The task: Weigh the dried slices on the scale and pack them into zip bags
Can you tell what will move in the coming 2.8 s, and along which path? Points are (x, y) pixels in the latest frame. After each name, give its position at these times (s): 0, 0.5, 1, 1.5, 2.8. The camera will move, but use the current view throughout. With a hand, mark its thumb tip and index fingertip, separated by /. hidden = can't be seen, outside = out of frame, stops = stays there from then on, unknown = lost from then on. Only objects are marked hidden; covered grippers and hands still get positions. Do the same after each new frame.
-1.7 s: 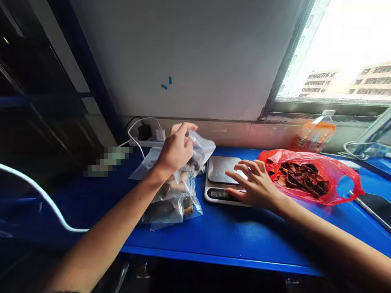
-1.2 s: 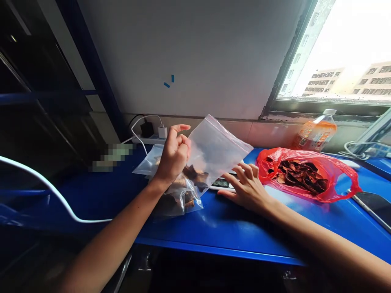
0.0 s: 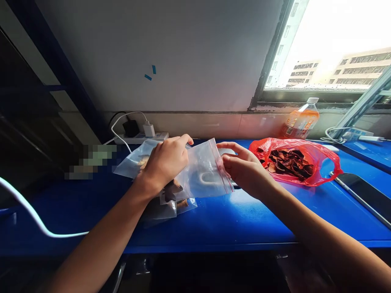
clear zip bag (dark brown slices): (199, 173) (205, 177) (203, 181) (203, 185) (186, 171)
left hand: (180, 149)/(192, 145) (211, 160)/(215, 159) (215, 165)/(217, 167) (215, 170)/(217, 173) (187, 133)/(183, 141)
right hand: (221, 157)/(216, 148) (219, 160)/(216, 156) (220, 167)/(220, 157) (216, 170)/(221, 160) (247, 155)/(236, 148)

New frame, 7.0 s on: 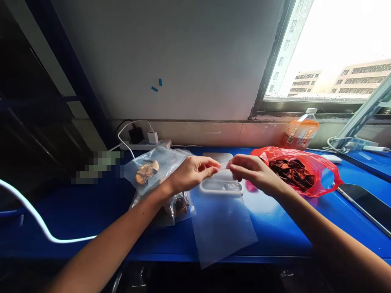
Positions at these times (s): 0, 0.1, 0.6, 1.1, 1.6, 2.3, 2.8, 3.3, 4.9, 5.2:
clear zip bag (dark brown slices): (221, 213) (223, 218) (209, 222) (225, 197) (266, 163) (304, 210) (300, 146) (290, 135) (293, 203) (293, 203)
red plastic bag of dried slices: (294, 171) (294, 171) (294, 171) (294, 171) (294, 171) (287, 163) (284, 155) (271, 137) hidden (261, 143)
left hand: (219, 170)/(221, 170) (221, 172)/(222, 174) (217, 176)/(217, 179) (212, 164)/(211, 168) (193, 150)/(191, 156) (264, 176)/(259, 172) (266, 132)/(260, 133) (246, 117)/(250, 113) (253, 160)/(266, 136) (253, 169)/(258, 159)
right hand: (230, 164)/(231, 170) (227, 170)/(229, 176) (224, 176)/(226, 182) (241, 161)/(243, 166) (288, 144)/(291, 148) (307, 178)/(307, 183) (326, 128)/(327, 127) (314, 111)/(309, 115) unknown

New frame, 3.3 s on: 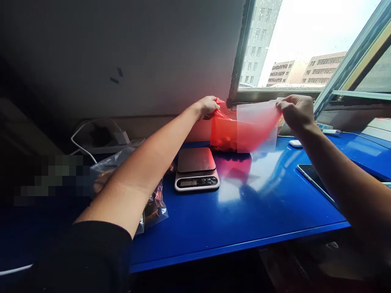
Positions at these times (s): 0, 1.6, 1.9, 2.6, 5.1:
clear zip bag (dark brown slices): (258, 128) (258, 195) stops
clear zip bag (tan slices): (109, 173) (109, 173) (109, 173) (101, 175) (176, 205)
red plastic bag of dried slices: (243, 130) hidden (236, 136) (244, 134) (243, 136)
left hand: (218, 111)/(223, 106) (223, 156)/(234, 131) (224, 164)/(229, 154) (136, 145)/(138, 140) (197, 186)/(202, 183)

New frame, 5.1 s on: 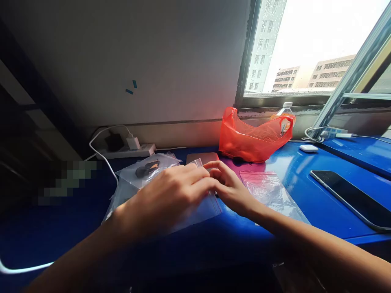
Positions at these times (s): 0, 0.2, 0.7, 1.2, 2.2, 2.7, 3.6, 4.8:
clear zip bag (tan slices): (186, 208) (184, 211) (184, 219) (185, 219) (183, 215) (187, 209) (146, 170) (295, 117)
left hand: (207, 190)/(212, 187) (198, 185)/(203, 185) (203, 193)/(200, 197) (201, 191)/(199, 196) (197, 193)/(200, 197) (191, 183)/(197, 189) (183, 162)/(161, 113) (187, 181)/(193, 170)
right hand: (205, 181)/(203, 171) (202, 184)/(203, 172) (199, 193)/(203, 181) (199, 190)/(203, 180) (200, 187)/(211, 181) (209, 183)/(207, 183) (218, 159)/(210, 165) (300, 127)/(309, 113)

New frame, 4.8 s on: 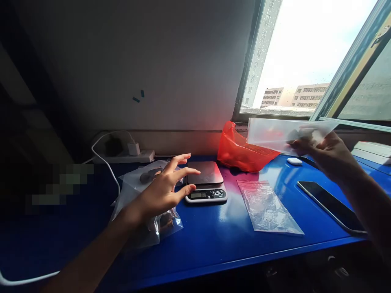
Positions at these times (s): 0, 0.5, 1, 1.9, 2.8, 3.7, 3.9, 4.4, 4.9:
clear zip bag (tan slices): (287, 135) (257, 135) (256, 143) (268, 133) (206, 219) (210, 209) (208, 218) (228, 240) (219, 236)
left hand: (197, 186)/(200, 176) (191, 187)/(195, 181) (190, 190)/(194, 184) (200, 192)/(205, 177) (194, 187)/(187, 191) (192, 177)/(187, 182) (193, 180)/(188, 188) (203, 193)/(203, 201) (198, 190)/(197, 198)
right hand: (291, 143)/(297, 132) (261, 139)/(265, 135) (251, 138)/(257, 140) (281, 124)/(289, 122) (216, 178)/(219, 181) (226, 175)/(231, 169) (221, 180)/(219, 165) (209, 194)/(202, 187) (210, 191)/(214, 191)

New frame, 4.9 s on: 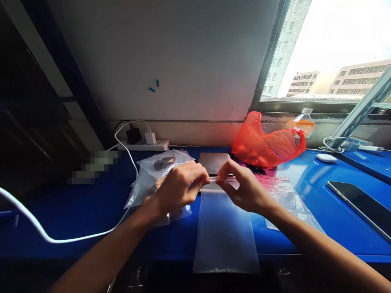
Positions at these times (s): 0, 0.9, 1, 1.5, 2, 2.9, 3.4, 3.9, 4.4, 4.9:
clear zip bag (tan slices): (226, 226) (207, 182) (207, 181) (298, 197) (291, 201) stops
clear zip bag (small dark slice): (164, 163) (162, 161) (162, 161) (161, 160) (204, 157) (217, 187) (211, 199) (210, 197) (221, 192) (224, 152)
left hand: (207, 179)/(206, 187) (184, 154)/(180, 161) (181, 153)/(179, 158) (178, 154)/(175, 150) (193, 162)/(195, 162) (211, 186)/(221, 182) (212, 189)/(214, 197) (208, 183)/(214, 188) (238, 230)/(238, 162) (226, 143)/(217, 148)
right hand: (219, 181)/(224, 182) (247, 152)/(252, 151) (241, 151)/(239, 150) (284, 155)/(283, 162) (229, 156)/(226, 158) (218, 172)/(220, 167) (212, 186)/(218, 181) (217, 194)/(212, 183) (232, 218)/(219, 164) (242, 145)/(237, 150)

